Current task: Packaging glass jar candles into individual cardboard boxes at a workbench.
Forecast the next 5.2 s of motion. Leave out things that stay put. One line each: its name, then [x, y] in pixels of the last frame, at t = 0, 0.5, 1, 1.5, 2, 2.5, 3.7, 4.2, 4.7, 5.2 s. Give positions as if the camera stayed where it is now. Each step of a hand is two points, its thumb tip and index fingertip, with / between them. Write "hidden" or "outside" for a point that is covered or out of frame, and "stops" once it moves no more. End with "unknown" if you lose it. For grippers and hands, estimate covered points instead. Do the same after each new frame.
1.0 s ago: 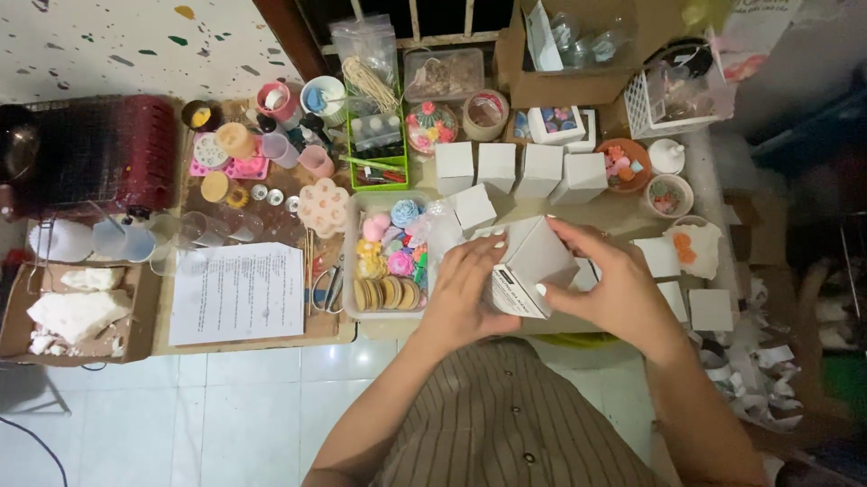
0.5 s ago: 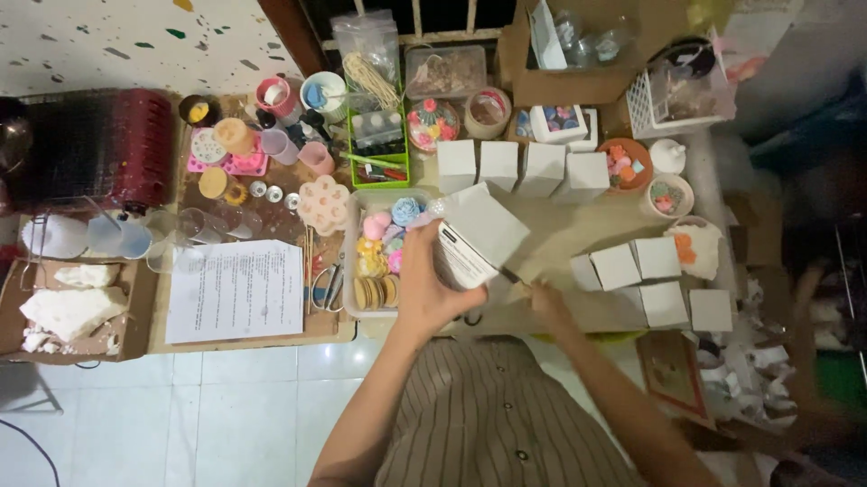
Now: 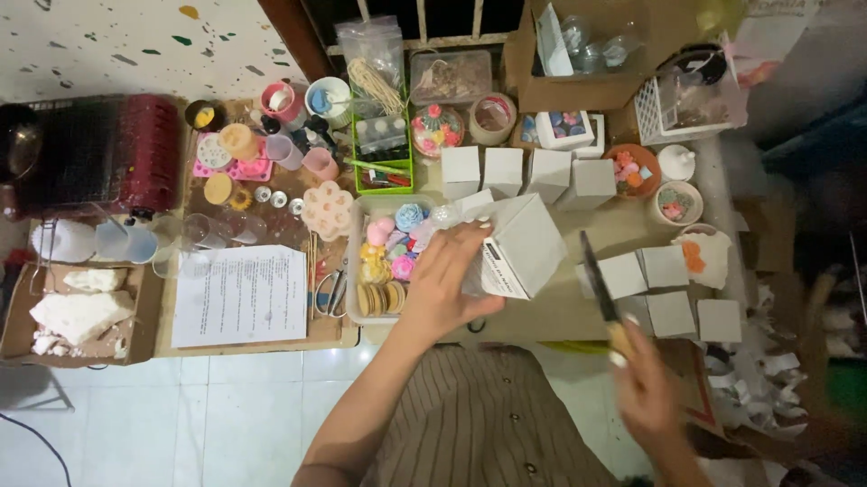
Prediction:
white cardboard box with printed label: [519, 249] [530, 243] [532, 245] [498, 234] [517, 269] [527, 277] [531, 293] [551, 311] [543, 286] [548, 316]
knife with dark blade and wooden handle: [604, 300] [601, 340] [600, 345] [629, 280] hidden hidden [551, 246] stops
glass jar candle with wooden lid: hidden hidden hidden hidden hidden hidden hidden hidden [547, 288] [562, 312]
clear plastic wrapping bag: hidden hidden hidden hidden hidden hidden hidden hidden [560, 287] [566, 304]
left hand: [499, 295]/[482, 226] [502, 295]/[518, 224] [501, 294]/[534, 231] [489, 281]/[476, 206] [491, 305]/[481, 220] [502, 333]/[518, 258] [511, 348]/[531, 292] [517, 360]/[508, 280] [517, 331]/[477, 244] [513, 356]/[524, 274]
right hand: [616, 361]/[617, 330] [652, 414]/[640, 367] [651, 413]/[632, 355] [637, 346]/[642, 310] [546, 317]/[550, 305] [560, 301]/[578, 226] [557, 334]/[576, 252] [613, 272]/[601, 246] [570, 349]/[584, 340] [565, 325]/[574, 284]

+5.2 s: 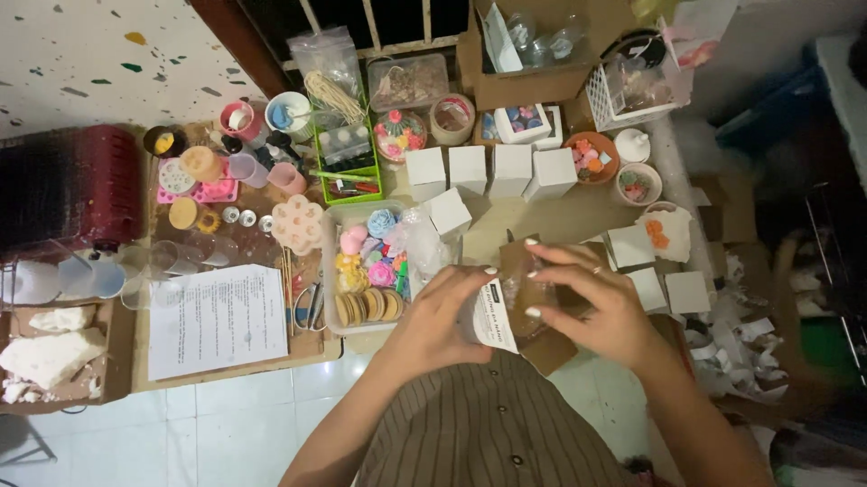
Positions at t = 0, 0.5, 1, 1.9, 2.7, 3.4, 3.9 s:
white cardboard box with printed label: [518, 308] [514, 302] [512, 298] [553, 215] stops
glass jar candle with wooden lid: [528, 303] [524, 297] [568, 304] [613, 276] [496, 261] [555, 280] [510, 270]
clear plastic wrapping bag: [532, 295] [523, 279] [563, 294] [610, 275] [475, 258] [459, 295] [458, 314]
left hand: [486, 351]/[487, 270] [486, 340]/[488, 269] [493, 333]/[488, 273] [536, 240]/[541, 225] [444, 242]/[468, 234] [437, 291]/[439, 275] [474, 265]/[479, 233]
right hand: [533, 315]/[536, 275] [528, 276]/[538, 258] [634, 270]/[635, 268] [677, 255]/[672, 246] [508, 288]/[531, 238] [581, 290]/[578, 270] [524, 293]/[545, 259]

